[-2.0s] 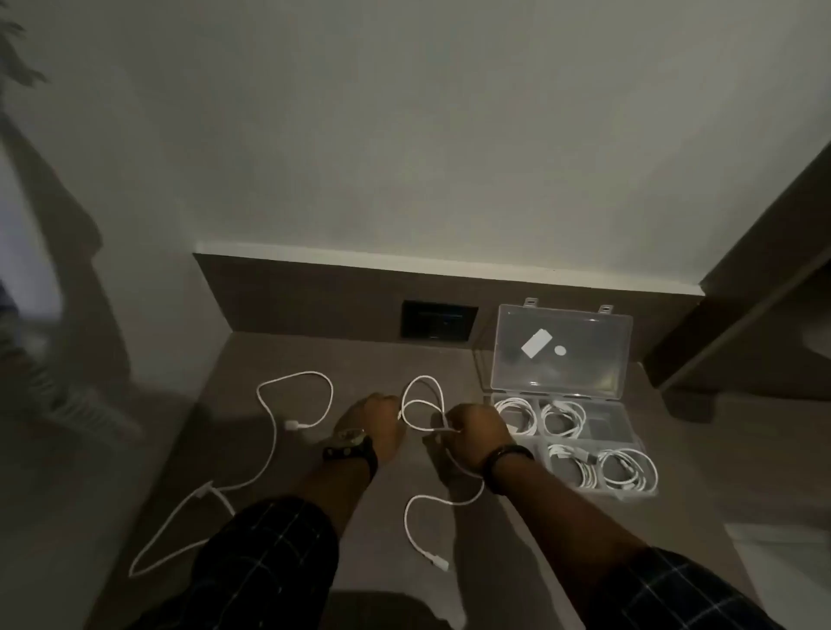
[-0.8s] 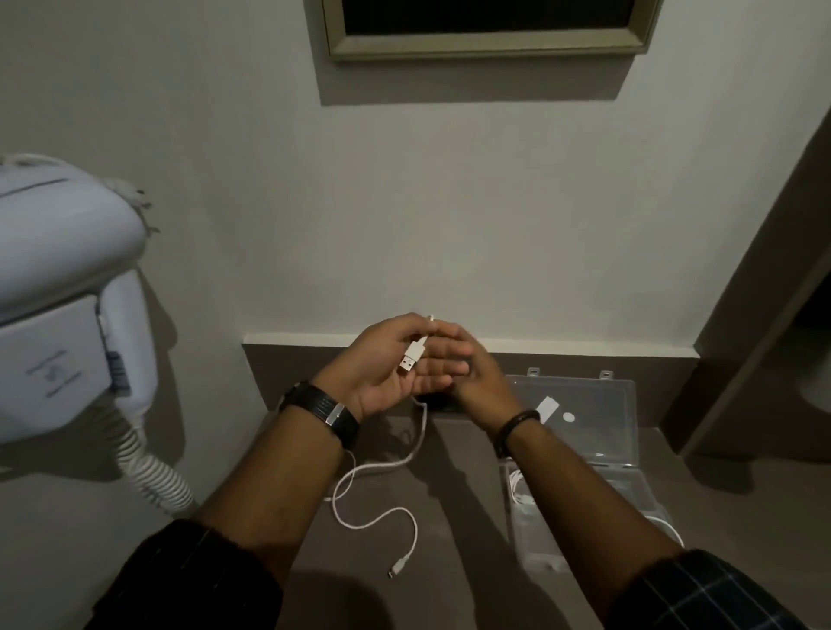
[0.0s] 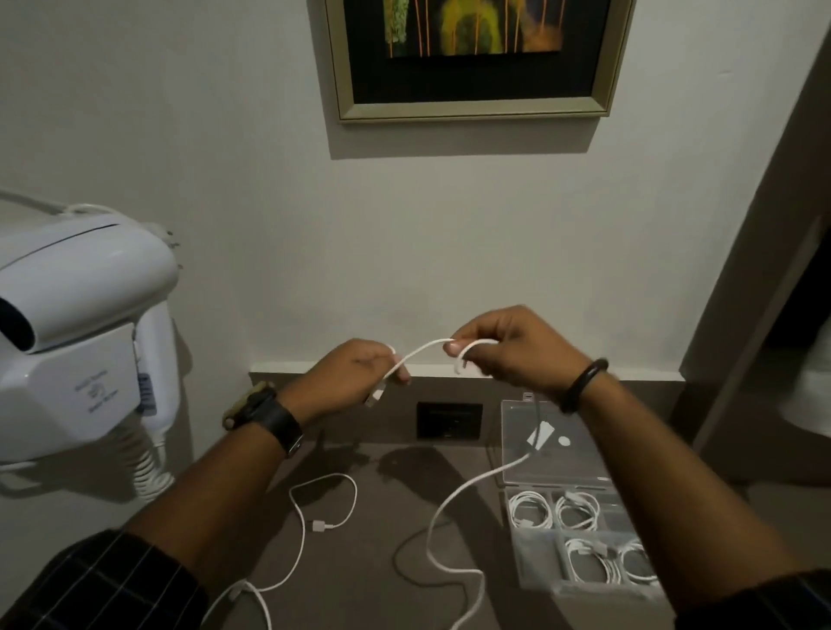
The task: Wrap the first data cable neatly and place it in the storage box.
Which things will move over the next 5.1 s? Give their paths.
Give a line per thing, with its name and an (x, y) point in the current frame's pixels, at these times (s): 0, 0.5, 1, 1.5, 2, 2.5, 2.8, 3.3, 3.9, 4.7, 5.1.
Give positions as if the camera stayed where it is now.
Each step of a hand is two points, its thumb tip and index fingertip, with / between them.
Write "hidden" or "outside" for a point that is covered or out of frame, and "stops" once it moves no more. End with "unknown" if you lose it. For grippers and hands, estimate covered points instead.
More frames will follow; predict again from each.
white data cable: (448, 344) (427, 323) (408, 325) (425, 349) (382, 354) (427, 432) (422, 479) (369, 353) (394, 342) (397, 327) (425, 384)
left hand: (399, 352)/(405, 384) (398, 311)/(412, 330) (413, 313)/(421, 331) (415, 307)/(439, 315) (372, 299)/(377, 301) (431, 398)/(438, 426) (441, 477)/(430, 515) (367, 299)/(381, 313) (392, 306)/(413, 319) (401, 284)/(418, 313) (444, 306)/(431, 386)
right hand: (450, 346)/(450, 359) (463, 334)/(459, 354) (406, 350)/(418, 359) (420, 381)/(414, 393) (405, 442)/(412, 449) (530, 400)/(524, 400) (526, 367)/(515, 362) (424, 429)/(421, 433) (391, 410)/(401, 434) (390, 419)/(397, 435) (437, 368)/(445, 361)

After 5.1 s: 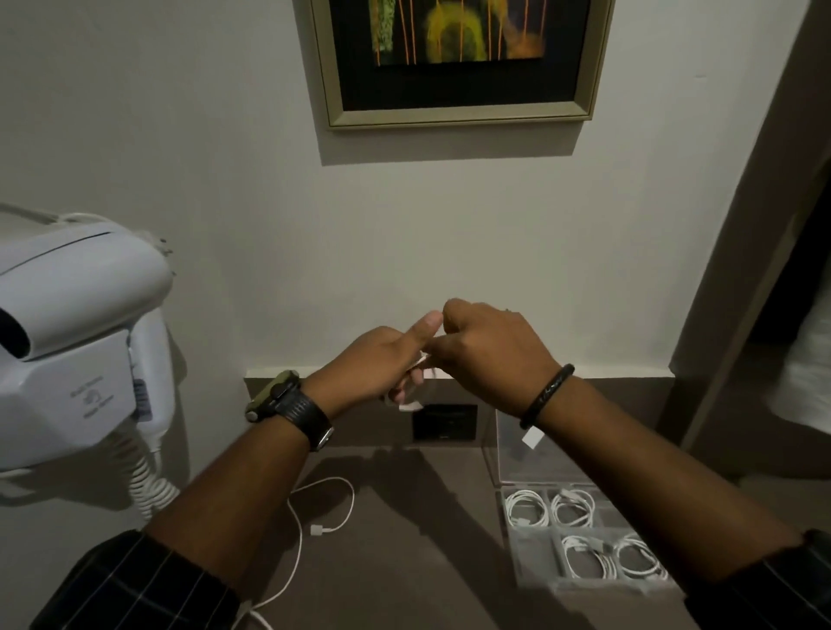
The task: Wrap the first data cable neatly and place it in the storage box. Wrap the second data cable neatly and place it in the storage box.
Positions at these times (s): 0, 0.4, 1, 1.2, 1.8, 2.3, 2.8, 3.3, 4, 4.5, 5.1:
white data cable: (418, 383) (407, 396) (427, 392) (436, 399) (552, 528) (540, 556) stops
white data cable: (300, 540) (300, 540) (300, 540) (300, 540) (300, 540) (300, 540) (300, 540) (300, 540) (300, 540) (300, 540) (272, 533)
left hand: (435, 307)/(424, 385) (444, 315)/(409, 382) (446, 324)/(416, 359) (442, 345)/(425, 375) (544, 524)/(546, 517) (529, 533)/(525, 546) (507, 549)/(517, 548) (526, 562)/(509, 553) (448, 529)/(441, 545) (271, 543)/(274, 548) (293, 544)/(284, 498)
right hand: (430, 368)/(438, 361) (426, 374)/(414, 371) (433, 382)/(424, 389) (441, 391)/(428, 393) (568, 527)/(569, 547) (554, 548)/(557, 543) (551, 538)/(550, 551) (553, 572)/(551, 562) (542, 529)/(542, 527) outside/(319, 620) (327, 509)/(319, 524)

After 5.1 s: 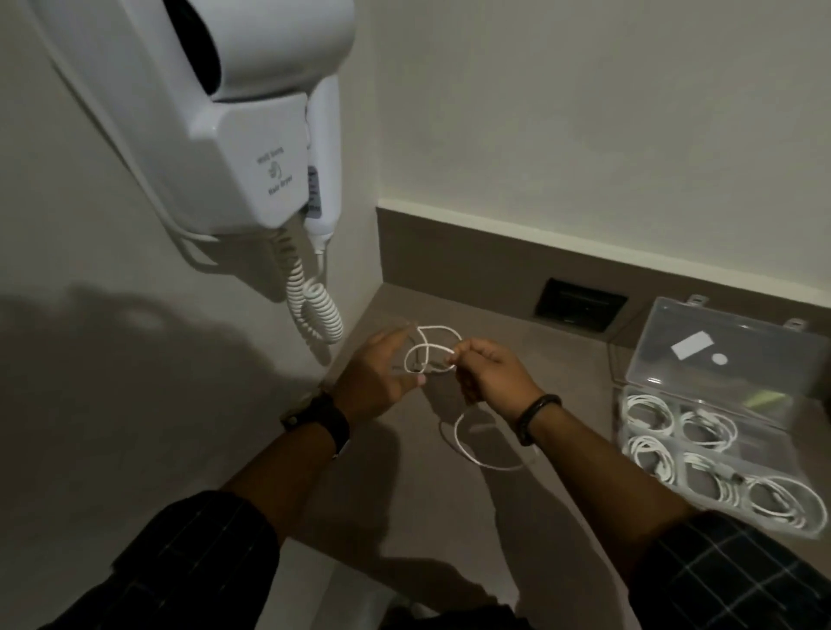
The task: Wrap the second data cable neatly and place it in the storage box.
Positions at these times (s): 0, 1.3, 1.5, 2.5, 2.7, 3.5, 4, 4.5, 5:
white data cable: (441, 368) (547, 237) (504, 248) (585, 200) (559, 199) (559, 257) (524, 251) (549, 235) (542, 281)
left hand: (419, 377)/(413, 335) (495, 228)/(504, 252) (511, 82)/(537, 86) (572, 250)/(590, 277) (604, 244)/(575, 266) (563, 271)/(585, 295) (570, 201)/(592, 206) (579, 188)/(625, 198) (579, 235)/(593, 306)
right hand: (457, 357)/(450, 368) (656, 276)/(645, 299) (547, 340)/(538, 343) (615, 216)/(589, 194) (583, 225)/(550, 225) (657, 227)/(637, 228) (526, 316)/(531, 344) (574, 272)/(569, 302) (612, 227)/(602, 221)

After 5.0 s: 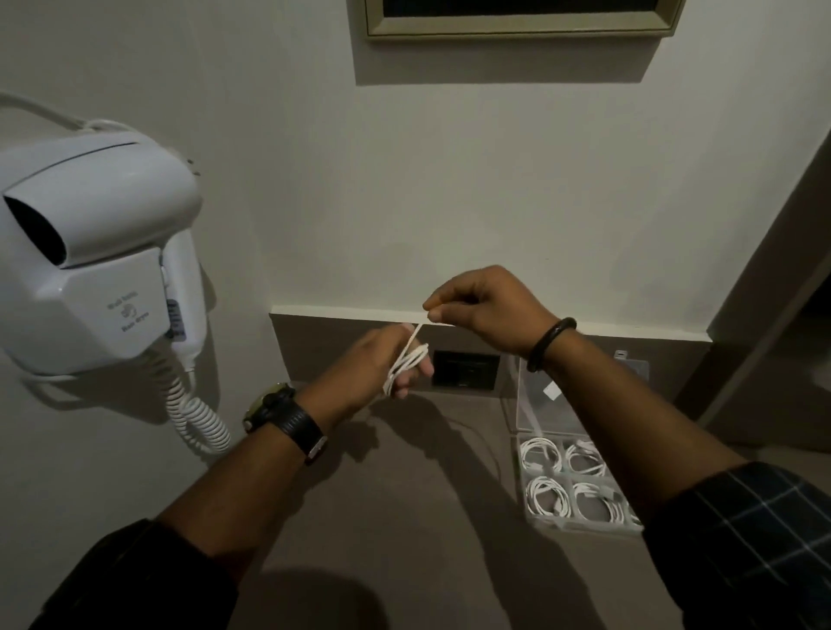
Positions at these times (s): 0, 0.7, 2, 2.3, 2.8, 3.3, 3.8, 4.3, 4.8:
white data cable: (408, 357) (407, 360) (411, 399) (481, 404) (590, 441) (638, 421) (644, 453) (639, 448) (634, 453)
left hand: (407, 320)/(432, 373) (401, 327)/(418, 370) (454, 299)/(431, 388) (482, 379)/(492, 379) (581, 432)/(580, 430) (630, 408)/(628, 413) (637, 442)/(625, 451) (619, 434)/(613, 443) (611, 451)/(601, 452)
right hand: (431, 310)/(425, 306) (418, 344)/(422, 342) (429, 366)/(422, 353) (492, 368)/(494, 373) (610, 433)/(595, 423) (658, 412)/(640, 425) (646, 449)/(658, 476) (645, 442)/(650, 447) (647, 458)/(635, 451)

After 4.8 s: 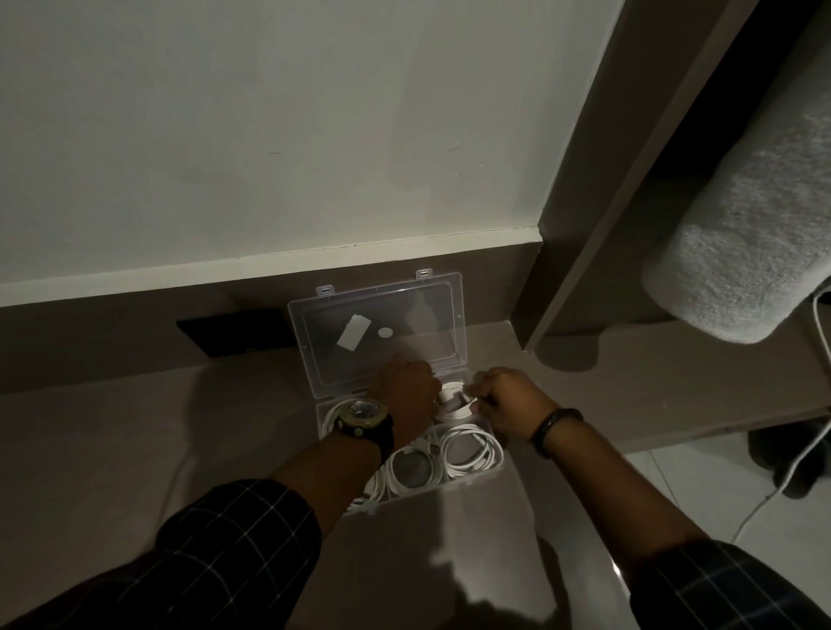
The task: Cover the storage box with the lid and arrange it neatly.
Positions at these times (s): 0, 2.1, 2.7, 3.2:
clear plastic storage box with hinged lid: (393, 405) (402, 444) (410, 432) (441, 367)
left hand: (435, 398)/(428, 398) (347, 511)/(346, 502) (355, 512)/(354, 488) (401, 412)/(404, 371)
right hand: (472, 400)/(464, 390) (471, 484)/(468, 449) (468, 515)/(459, 438) (477, 421)/(483, 363)

